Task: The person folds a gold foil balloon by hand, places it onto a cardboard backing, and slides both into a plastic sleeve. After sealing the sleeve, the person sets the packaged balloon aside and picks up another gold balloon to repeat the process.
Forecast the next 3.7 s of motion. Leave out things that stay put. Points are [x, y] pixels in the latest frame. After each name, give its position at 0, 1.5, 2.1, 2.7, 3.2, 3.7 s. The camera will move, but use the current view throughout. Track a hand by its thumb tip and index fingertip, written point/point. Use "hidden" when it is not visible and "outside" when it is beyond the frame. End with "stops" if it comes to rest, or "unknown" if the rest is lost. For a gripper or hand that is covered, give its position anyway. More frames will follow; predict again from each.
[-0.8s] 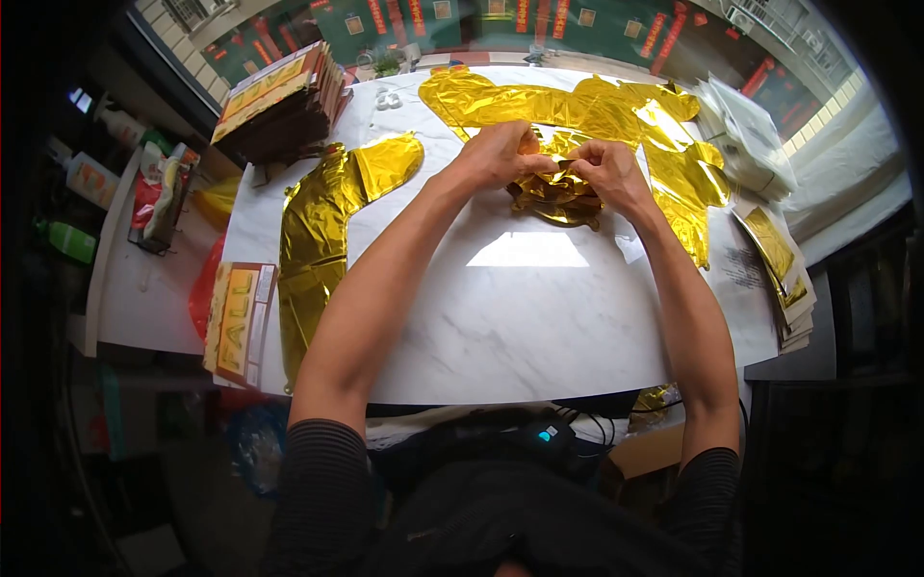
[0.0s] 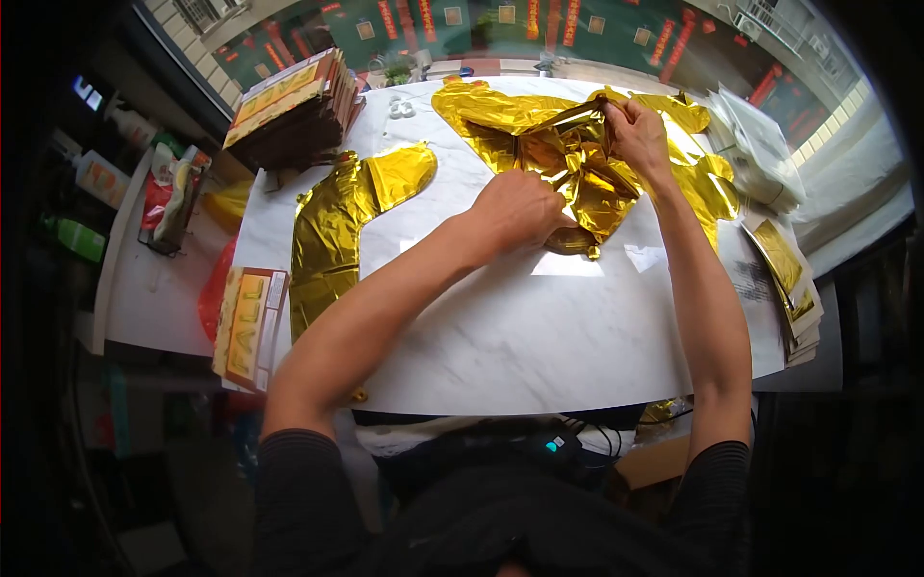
gold foil letter A balloon: [577, 162] [694, 41] [703, 134] [686, 83] [571, 256] [541, 259]
left hand: [551, 208]/[538, 208] [571, 185]/[557, 143] [537, 9]/[525, 28] [525, 33]/[529, 22] [447, 236]/[462, 231] [509, 362]/[520, 319]

